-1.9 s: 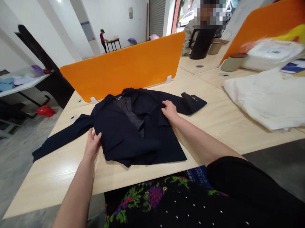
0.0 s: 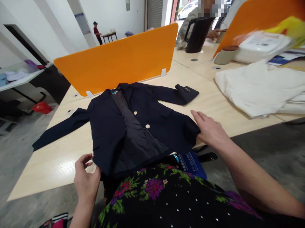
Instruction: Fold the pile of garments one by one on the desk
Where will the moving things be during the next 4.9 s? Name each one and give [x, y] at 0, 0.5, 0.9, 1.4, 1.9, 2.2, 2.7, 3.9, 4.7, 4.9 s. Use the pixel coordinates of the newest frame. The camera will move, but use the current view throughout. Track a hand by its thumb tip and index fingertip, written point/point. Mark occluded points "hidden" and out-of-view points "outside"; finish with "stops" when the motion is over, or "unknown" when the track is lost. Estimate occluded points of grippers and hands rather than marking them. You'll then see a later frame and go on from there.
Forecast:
navy blazer with gold buttons: [135, 127] [135, 129] [132, 129] [131, 134] [131, 136] [127, 137] [129, 132] [133, 129] [133, 133] [133, 135]
left hand: [100, 160]/[89, 153] [113, 170]/[100, 160] [112, 173]/[114, 168] [83, 182]/[81, 176] [93, 194]/[97, 182] [96, 190]/[98, 182] [101, 187]/[100, 180] [132, 162]/[133, 153] [138, 172]/[149, 159] [132, 169]/[149, 164]
right hand: [198, 131]/[189, 113] [188, 119]/[180, 112] [173, 146]/[157, 143] [174, 154]/[159, 146] [122, 122]/[120, 119] [116, 115]/[116, 112] [120, 107]/[119, 105] [149, 164]/[144, 166] [176, 146]/[170, 145] [178, 158]/[173, 156]

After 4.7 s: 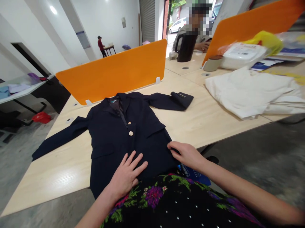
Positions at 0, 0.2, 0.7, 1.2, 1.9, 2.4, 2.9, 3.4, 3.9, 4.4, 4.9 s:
left hand: [137, 178]/[148, 163] [131, 175]/[148, 169] [139, 158]/[144, 157] [144, 159]/[146, 157] [88, 125]/[86, 120] [86, 123]/[83, 120] [113, 117]/[114, 116] [112, 115]/[112, 116] [117, 115]/[113, 112] [129, 118]/[127, 112] [129, 118]/[127, 112]
right hand: [173, 150]/[167, 149] [176, 161]/[171, 159] [138, 117]/[143, 120] [122, 105]/[122, 104] [107, 109]/[108, 107] [115, 101]/[113, 100] [119, 106]/[118, 106] [118, 109]/[117, 103] [159, 108]/[159, 102] [192, 96]/[195, 93] [207, 88]/[207, 89]

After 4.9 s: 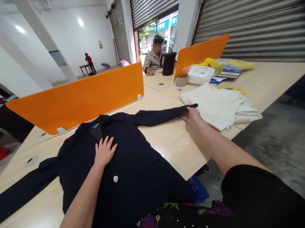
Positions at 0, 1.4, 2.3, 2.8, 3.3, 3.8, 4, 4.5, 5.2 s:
navy blazer with gold buttons: [115, 171] [118, 165] [119, 171] [119, 172] [119, 172] [118, 171] [119, 172] stops
left hand: [115, 145]/[113, 137] [112, 117]/[109, 121] [109, 150]/[109, 141] unknown
right hand: [185, 105]/[186, 106] [124, 125]/[125, 118] [122, 130]/[123, 125] [109, 150]/[104, 145] [109, 148]/[104, 143] [117, 125]/[115, 122] [121, 127]/[118, 122] [116, 135]/[115, 130] [118, 130]/[119, 121]

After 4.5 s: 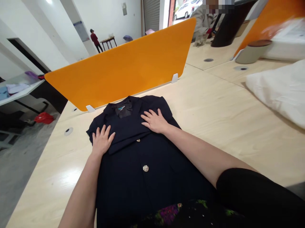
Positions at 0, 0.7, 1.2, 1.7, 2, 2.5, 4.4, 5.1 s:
navy blazer with gold buttons: [145, 158] [145, 158] [145, 158] [145, 158] [145, 158] [145, 158] [138, 145] [137, 159]
left hand: [113, 134]/[110, 126] [113, 131]/[109, 125] [116, 123]/[113, 117] [118, 148]/[115, 137] [126, 191]/[124, 172] outside unknown
right hand: [143, 121]/[141, 114] [146, 115]/[147, 105] [145, 113]/[147, 107] [155, 125]/[152, 116] [170, 161]/[163, 145] [244, 193]/[229, 171] [165, 108]/[164, 105] [136, 131]/[135, 122]

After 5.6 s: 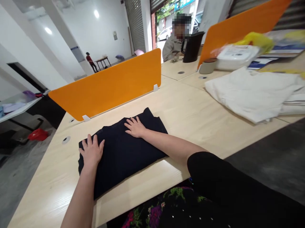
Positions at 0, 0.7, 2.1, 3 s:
navy blazer with gold buttons: [123, 149] [128, 148] [92, 172] [102, 173]
left hand: [105, 142]/[98, 137] [116, 146]/[113, 139] [90, 181]/[92, 175] [87, 183]/[71, 182]
right hand: [125, 131]/[125, 124] [155, 124]/[155, 123] [95, 152]/[94, 149] [106, 148]/[103, 139]

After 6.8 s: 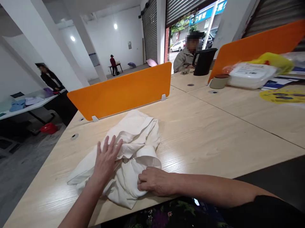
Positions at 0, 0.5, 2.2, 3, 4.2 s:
cream zip-up jacket: [123, 157] [123, 164] [131, 165] [134, 157] [137, 168]
left hand: [119, 157]/[121, 145] [69, 170]/[69, 177] [62, 166]/[58, 170] [135, 186]/[136, 165] [117, 153]/[117, 142]
right hand: [146, 190]/[143, 189] [178, 134]/[173, 135] [200, 122]/[197, 121] [163, 133]/[165, 129] [165, 139]/[160, 134]

